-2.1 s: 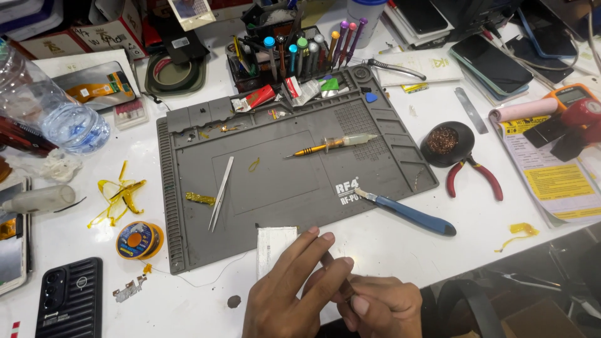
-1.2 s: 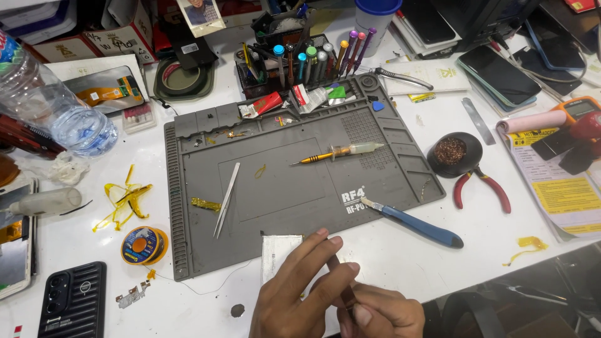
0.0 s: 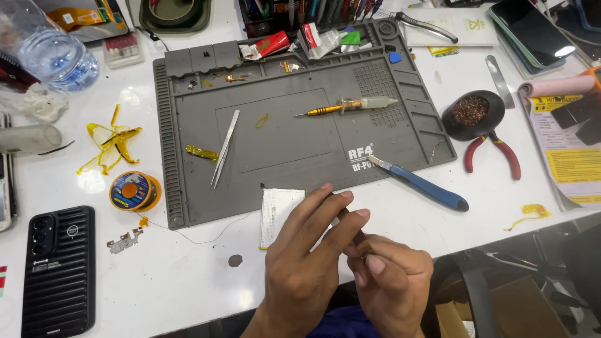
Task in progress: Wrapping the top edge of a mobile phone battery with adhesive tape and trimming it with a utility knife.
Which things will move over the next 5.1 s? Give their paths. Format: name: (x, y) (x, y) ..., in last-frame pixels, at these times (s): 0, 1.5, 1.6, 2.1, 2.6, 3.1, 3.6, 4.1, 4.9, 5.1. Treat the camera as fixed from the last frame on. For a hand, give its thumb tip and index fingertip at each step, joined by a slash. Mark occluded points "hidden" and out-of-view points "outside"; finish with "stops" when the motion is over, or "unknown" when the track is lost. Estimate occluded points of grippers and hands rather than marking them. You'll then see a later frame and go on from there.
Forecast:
brown adhesive tape roll: (350, 230) (351, 227) (351, 227) (335, 233) (328, 238) (327, 235) (324, 239) (323, 229) (322, 225) (319, 223)
red-handled pliers: (489, 141) (553, 158) (589, 165) (426, 272) (403, 282) (401, 277) (407, 272) (403, 273) (400, 269) (414, 274)
left hand: (344, 224)/(358, 212) (361, 254)/(364, 226) (375, 262)/(364, 225) (380, 280)/(355, 239) (371, 265)/(347, 244) (375, 260)/(345, 254) (368, 249)/(342, 256) (372, 261)/(342, 235) (374, 259)/(345, 236) (372, 260)/(342, 231)
right hand: (373, 256)/(355, 273) (557, 164)/(554, 166) (591, 190)/(584, 170) (414, 264)/(426, 236) (406, 262)/(402, 251) (404, 258)/(402, 249) (407, 251)/(407, 244) (393, 262)/(409, 239) (402, 254)/(407, 237) (408, 257)/(420, 238)

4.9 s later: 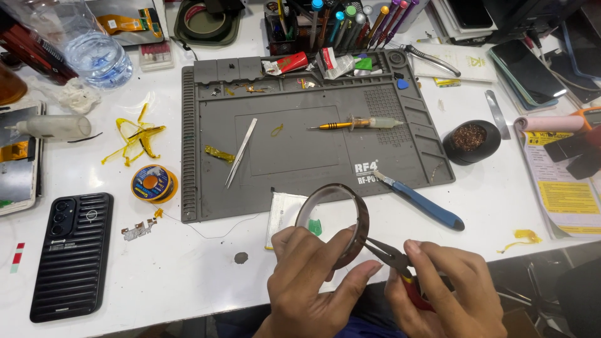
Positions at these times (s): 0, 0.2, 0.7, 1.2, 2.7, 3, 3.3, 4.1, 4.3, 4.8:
brown adhesive tape roll: (332, 225) (330, 223) (337, 227) (336, 229) (343, 231) (358, 247) (352, 232) (345, 230) (350, 229) (362, 222)
red-handled pliers: (402, 266) (414, 270) (406, 268) (410, 262) (528, 192) (499, 198) stops
left hand: (377, 260)/(352, 236) (375, 260)/(350, 232) (364, 263)/(360, 239) (365, 263)/(359, 246) (347, 249)/(348, 225) (339, 251)/(357, 235) (325, 252)/(309, 213) (311, 240)/(306, 243) (329, 251)/(317, 223) (313, 238)/(318, 242)
right hand: (402, 263)/(408, 244) (407, 265)/(419, 246) (401, 260)/(411, 246) (407, 254)/(416, 242) (513, 197)/(534, 185) (496, 193)/(528, 179) (356, 273)/(362, 255) (332, 266)/(336, 254) (333, 266)/(339, 257) (339, 249)/(343, 244)

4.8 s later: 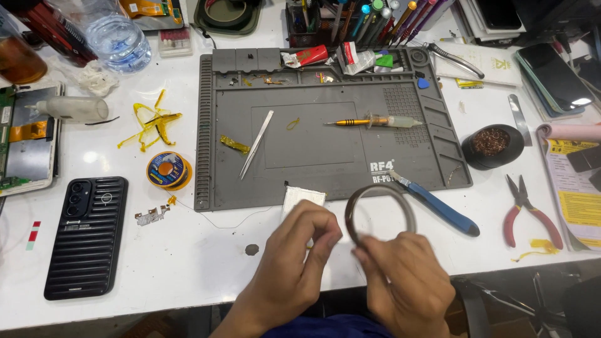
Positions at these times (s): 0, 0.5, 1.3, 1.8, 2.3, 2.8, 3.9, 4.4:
brown adhesive tape roll: (380, 221) (380, 221) (375, 217) (371, 209) (372, 211) (376, 207) (367, 222) (355, 219)
phone battery with green pull tab: (302, 211) (302, 211) (302, 211) (302, 211) (304, 217) (315, 218) (318, 223) (327, 215)
left hand: (331, 233)/(335, 238) (347, 231)/(345, 224) (341, 224)/(341, 221) (331, 231)/(334, 237) (308, 215)/(314, 213) (325, 214)/(312, 200) (320, 219)/(308, 200) (343, 224)/(346, 215)
right hand: (355, 247)/(360, 241) (357, 253)/(363, 248) (353, 252)/(357, 242) (352, 240)/(356, 233) (355, 224)/(356, 216) (371, 220)/(367, 216) (366, 221)/(361, 218) (356, 221)/(348, 217)

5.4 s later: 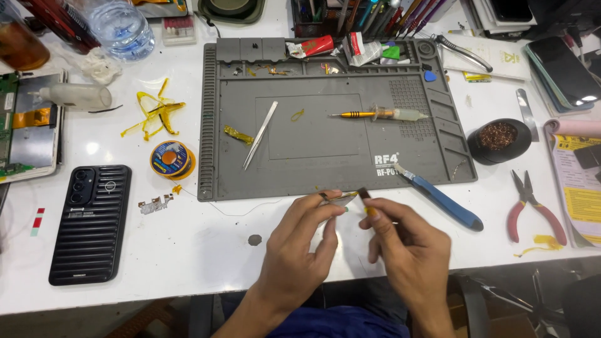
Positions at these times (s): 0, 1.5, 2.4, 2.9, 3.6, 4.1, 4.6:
brown adhesive tape roll: (372, 208) (366, 199) (368, 197) (368, 196) (371, 197) (374, 200) (362, 212)
phone battery with green pull tab: (334, 205) (328, 209) (329, 208) (329, 209) (336, 203) (322, 215) (310, 223)
left hand: (330, 218)/(340, 208) (338, 214)/(335, 188) (337, 212)/(337, 188) (338, 213)/(337, 188) (336, 210)/(332, 180) (337, 201)/(329, 177) (325, 204)/(315, 194)
right hand: (373, 213)/(366, 204) (349, 208)/(348, 190) (353, 205)/(353, 191) (350, 206)/(353, 192) (352, 206)/(353, 191) (350, 204)/(353, 195) (344, 217)/(356, 208)

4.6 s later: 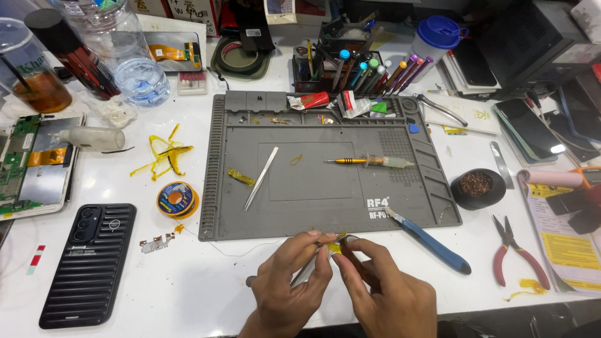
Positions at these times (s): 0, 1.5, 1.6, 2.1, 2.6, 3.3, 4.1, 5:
brown adhesive tape roll: (358, 253) (355, 244) (350, 247) (352, 247) (349, 240) (349, 252) (321, 245) (321, 245)
phone battery with green pull tab: (311, 264) (317, 261) (317, 263) (315, 256) (316, 254) (325, 249) (311, 241) (335, 273)
blue utility knife: (429, 241) (429, 241) (429, 241) (429, 241) (429, 241) (417, 258) (432, 224) (434, 223)
left hand: (324, 246)/(315, 237) (317, 251)/(303, 220) (320, 254)/(307, 221) (340, 254)/(310, 209) (324, 242)/(324, 245) (347, 243)/(342, 247) (326, 233)/(325, 237) (341, 261)/(343, 259)
right hand: (341, 258)/(352, 250) (350, 252)/(336, 244) (352, 255)/(335, 248) (338, 251)/(332, 250) (343, 256)/(338, 241) (417, 267)/(410, 244) (428, 234)/(438, 216) (367, 265)/(363, 246)

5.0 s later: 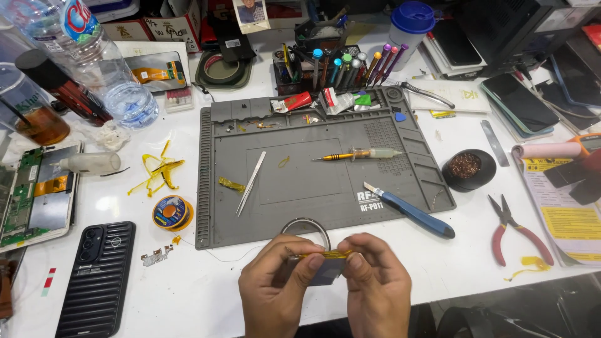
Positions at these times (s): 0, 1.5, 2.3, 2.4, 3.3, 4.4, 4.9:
phone battery with green pull tab: (319, 268) (337, 276) (361, 271) (362, 270) (363, 278) (363, 281) (362, 282)
left hand: (319, 255)/(322, 254) (343, 269)/(347, 273) (327, 270)/(334, 272) (326, 269)/(335, 259) (336, 273)/(336, 268) (331, 285)/(346, 274) (339, 282)/(338, 280)
right hand: (353, 257)/(350, 239) (350, 277)/(370, 252) (348, 280)/(387, 274) (350, 281)/(389, 274) (352, 284)/(357, 273) (353, 288)/(357, 278) (350, 290)/(354, 281)

